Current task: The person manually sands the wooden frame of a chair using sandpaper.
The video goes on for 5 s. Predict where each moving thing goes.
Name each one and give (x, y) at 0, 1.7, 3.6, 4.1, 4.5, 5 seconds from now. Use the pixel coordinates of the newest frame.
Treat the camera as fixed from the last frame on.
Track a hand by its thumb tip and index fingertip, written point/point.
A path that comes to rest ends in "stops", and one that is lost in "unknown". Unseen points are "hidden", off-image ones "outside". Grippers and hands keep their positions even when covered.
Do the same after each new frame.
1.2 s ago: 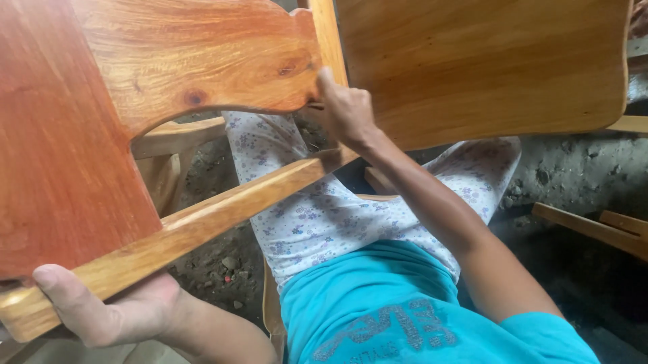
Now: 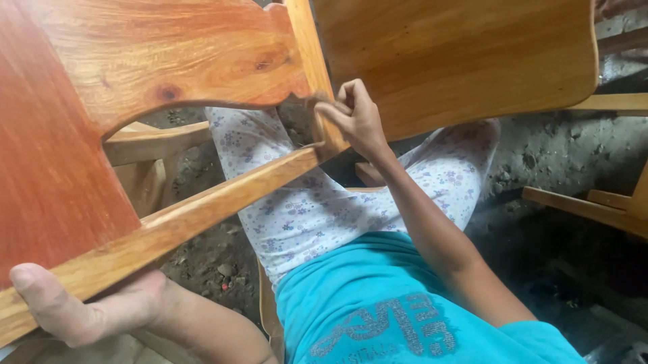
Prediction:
varnished wooden chair: (251, 51) (260, 55) (242, 43) (243, 41) (244, 39) (264, 35)
folded piece of sandpaper: (322, 101) (346, 48) (278, 5) (267, 8) outside (343, 35)
left hand: (25, 269)/outside (5, 279)/outside (24, 279)/outside unknown
right hand: (317, 108)/(340, 104) (358, 63)/(354, 49) (307, 16)/(285, 5) (281, 9)/(262, 5) (281, 9)/outside (354, 47)/(344, 31)

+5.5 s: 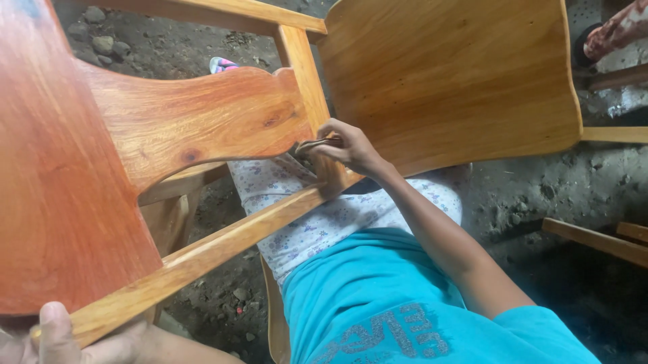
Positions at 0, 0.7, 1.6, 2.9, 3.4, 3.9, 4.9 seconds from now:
varnished wooden chair: (258, 109) (247, 108) (249, 108) (251, 109) (254, 107) hidden (238, 109)
folded piece of sandpaper: (314, 146) (302, 140) (302, 141) (347, 126) (304, 144) (303, 141) (316, 141)
left hand: (49, 323)/(56, 306) (42, 311)/(2, 289) (49, 312)/(47, 308) (67, 309)/(57, 307) (76, 296)/(60, 305) unknown
right hand: (313, 150)/(320, 142) (294, 144)/(307, 133) (293, 148)/(304, 131) (337, 135)/(355, 123) (297, 150)/(315, 137) (294, 147)/(304, 138) (309, 147)/(333, 136)

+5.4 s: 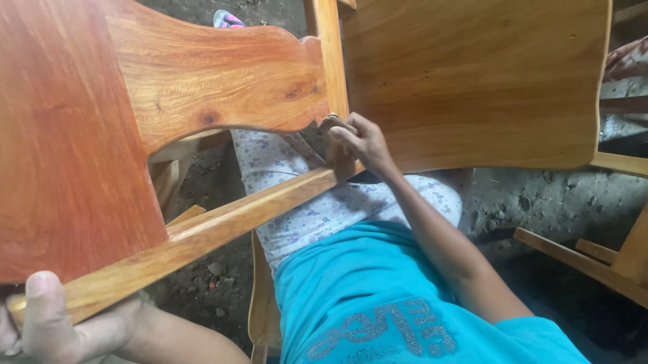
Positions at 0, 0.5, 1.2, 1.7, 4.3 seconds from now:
left hand: (47, 296)/(40, 280) (63, 287)/(45, 286) (41, 300)/(47, 278) (52, 302)/(43, 288) (39, 294)/(33, 280)
right hand: (332, 130)/(349, 139) (312, 123)/(338, 131) (320, 129)/(341, 135) (317, 129)/(335, 135) (324, 130)/(334, 139)

